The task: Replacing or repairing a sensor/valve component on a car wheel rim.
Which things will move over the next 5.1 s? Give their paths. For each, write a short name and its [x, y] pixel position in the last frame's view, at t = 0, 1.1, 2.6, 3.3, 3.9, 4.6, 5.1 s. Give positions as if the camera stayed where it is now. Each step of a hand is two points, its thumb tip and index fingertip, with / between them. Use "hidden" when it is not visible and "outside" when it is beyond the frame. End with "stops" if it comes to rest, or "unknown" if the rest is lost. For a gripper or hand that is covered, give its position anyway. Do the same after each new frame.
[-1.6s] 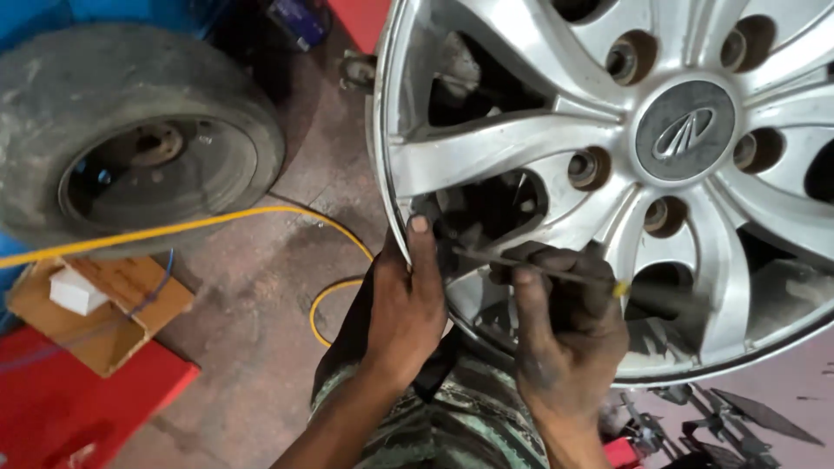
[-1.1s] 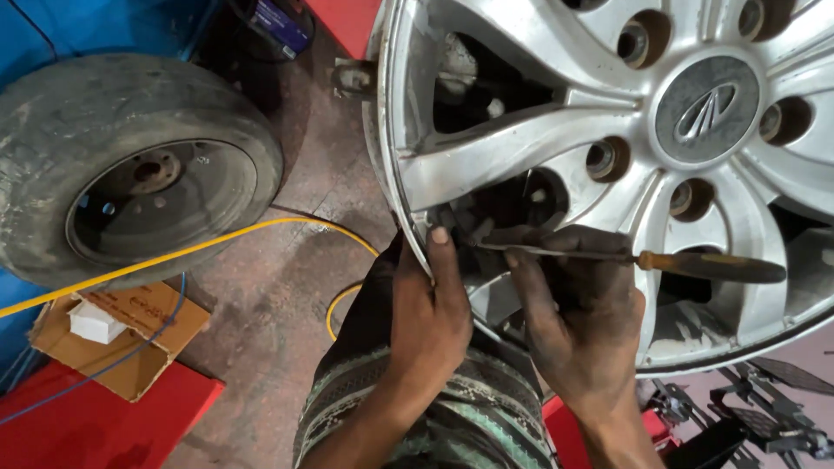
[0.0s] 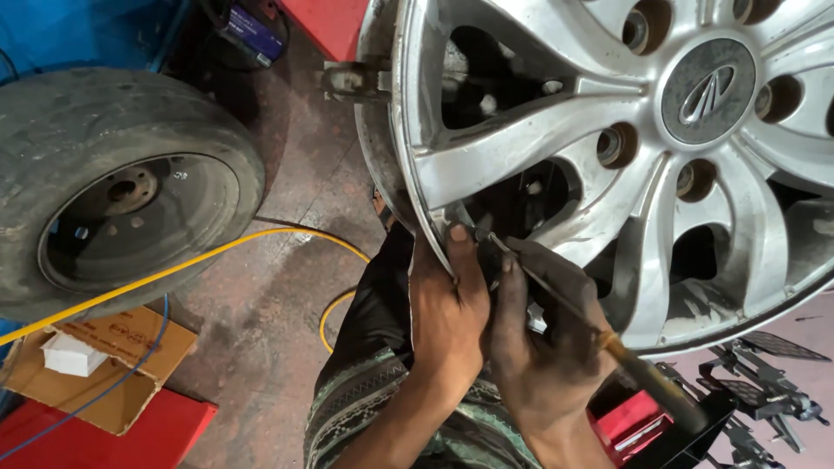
black screwdriver with yellow collar: [599, 334] [639, 261] [572, 173] [697, 250] [665, 242] [668, 254] [649, 266]
left hand: [463, 226]/[456, 211] [463, 223]/[461, 208] [468, 209]/[461, 198] [468, 212]/[466, 204] [466, 208]/[463, 230] [630, 272]/[632, 222] [694, 283]/[708, 245]
right hand: [504, 268]/[523, 249] [536, 244]/[547, 234] [511, 221]/[500, 208] [554, 258]/[556, 242] [616, 255]/[608, 244] [666, 259]/[631, 251] [679, 272]/[648, 255]

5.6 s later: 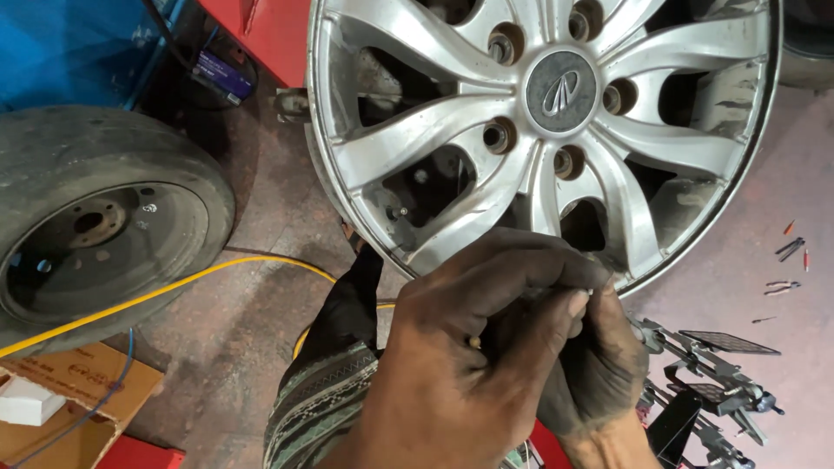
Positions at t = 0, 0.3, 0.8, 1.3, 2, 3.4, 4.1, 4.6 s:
black screwdriver with yellow collar: [596, 289] [592, 260] [627, 293] [573, 295] [533, 296] [513, 341] [511, 306] [533, 294]
thin rusty pointed tool with dark handle: [474, 343] [444, 336] [407, 327] [381, 322] [387, 321] [372, 319] hidden hidden
left hand: [575, 302]/[584, 278] [551, 298]/[558, 276] [369, 289]/[363, 278] [405, 283]/[388, 252] [411, 286]/[394, 260] [407, 281]/[391, 256] [405, 279]/[391, 256] [412, 275]/[398, 248]
right hand: [612, 289]/[588, 276] [607, 280]/[585, 272] [524, 282]/[526, 272] [469, 285]/[466, 260] [450, 278]/[451, 252] [458, 314]/[453, 295] [438, 292]/[435, 267] [451, 279]/[450, 258]

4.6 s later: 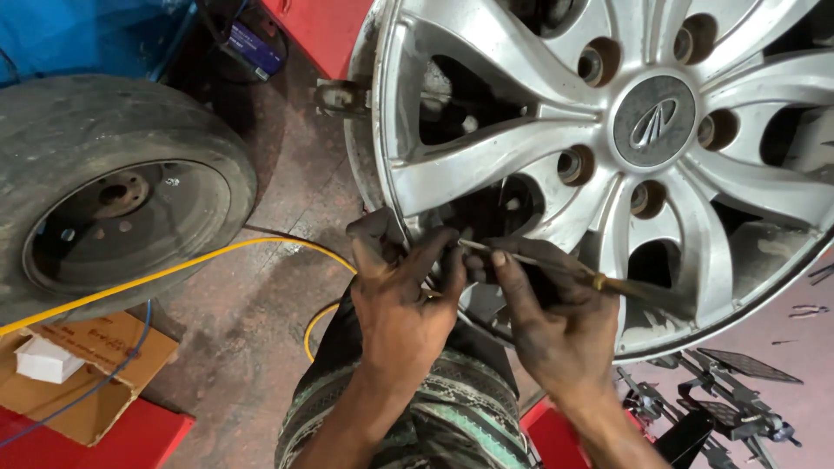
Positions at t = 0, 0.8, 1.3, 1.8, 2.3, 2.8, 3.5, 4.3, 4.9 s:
black screwdriver with yellow collar: [586, 278] [524, 186] [528, 284] [574, 326] [595, 206] [499, 225] [606, 293] outside [401, 420]
thin rusty pointed tool with dark handle: hidden hidden hidden hidden hidden hidden hidden [410, 408] [325, 367]
left hand: [459, 258]/[448, 230] [465, 254]/[450, 229] [462, 268]/[459, 229] [470, 254]/[463, 228] [473, 258]/[460, 228] [484, 258]/[473, 225] [472, 259]/[462, 235] [424, 374]/[441, 338] [347, 341]/[349, 331]
right hand: [504, 261]/[501, 242] [484, 241]/[470, 228] [498, 275]/[487, 254] [499, 281]/[492, 260] [519, 228]/[507, 225] [508, 258]/[484, 252] [520, 271]/[522, 247] [523, 439]/[510, 412] [418, 425]/[420, 390]

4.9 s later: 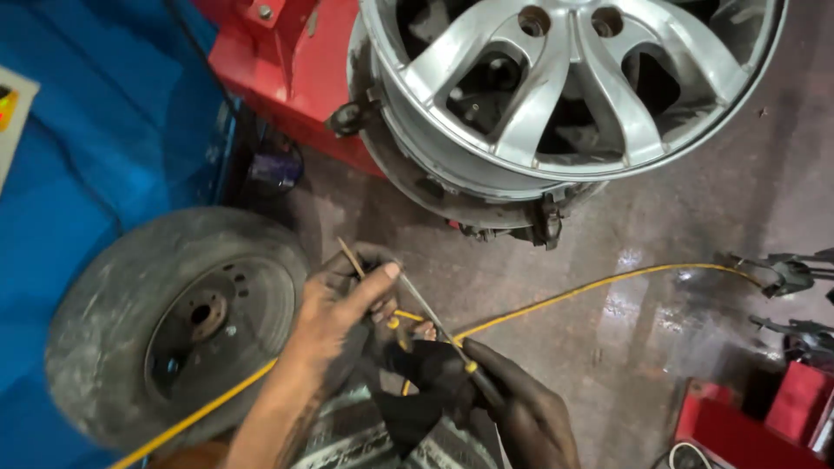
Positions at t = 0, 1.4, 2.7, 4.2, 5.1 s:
black screwdriver with yellow collar: [463, 357] [466, 306] [457, 294] [484, 284] [475, 279]
thin rusty pointed tool with dark handle: [378, 300] [442, 266] [436, 260] [437, 245] [444, 247]
left hand: [394, 269]/[396, 267] [470, 305]/[494, 289] [462, 298]/[479, 292] [470, 276]/[476, 272] [469, 267]/[475, 270]
right hand: [484, 373]/[481, 340] [468, 308]/[479, 278] [455, 294]/[473, 273] [474, 297]/[448, 286] [476, 289]/[443, 293]

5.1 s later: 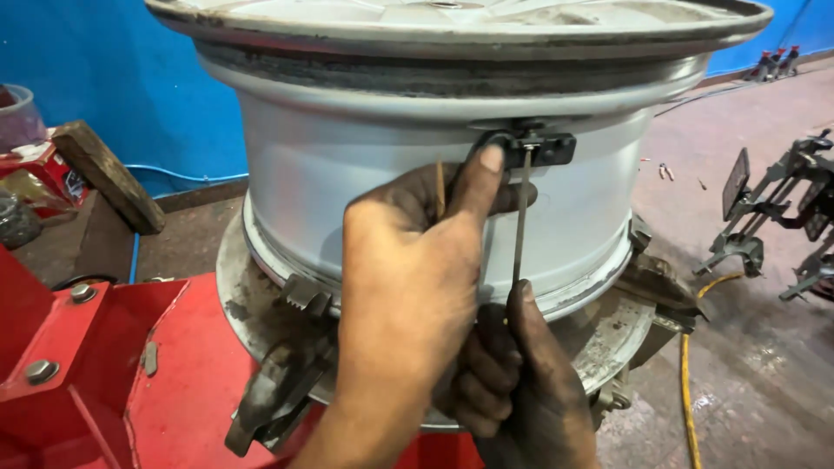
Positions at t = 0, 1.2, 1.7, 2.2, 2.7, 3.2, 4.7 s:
black screwdriver with yellow collar: [516, 276] [533, 279] [526, 289] [522, 306] [520, 306] [524, 315] [538, 357]
thin rusty pointed tool with dark handle: [440, 211] [427, 217] [440, 226] [456, 240] [456, 237] [451, 244] [455, 318]
left hand: [489, 158]/[499, 199] [502, 154]/[508, 171] [509, 171]/[508, 208] [525, 194]/[508, 181] [526, 191]/[507, 180] [531, 193]/[511, 182] [543, 285]/[539, 264]
right hand: [533, 288]/[512, 349] [526, 286]/[502, 328] [552, 299]/[516, 335] [547, 348]/[513, 344] [526, 363]/[502, 358] [527, 374]/[507, 371] [554, 402]/[538, 384]

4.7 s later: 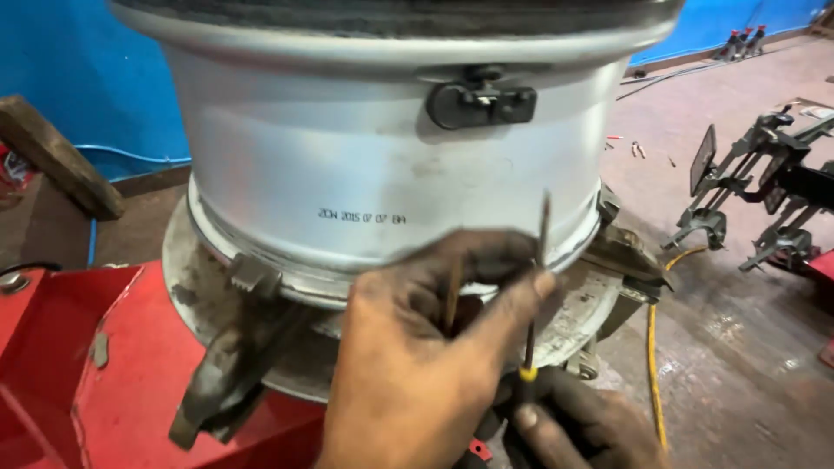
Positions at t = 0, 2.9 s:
left hand: [541, 284]/[537, 263] [432, 53]/[436, 60]
right hand: [542, 404]/[526, 386] outside

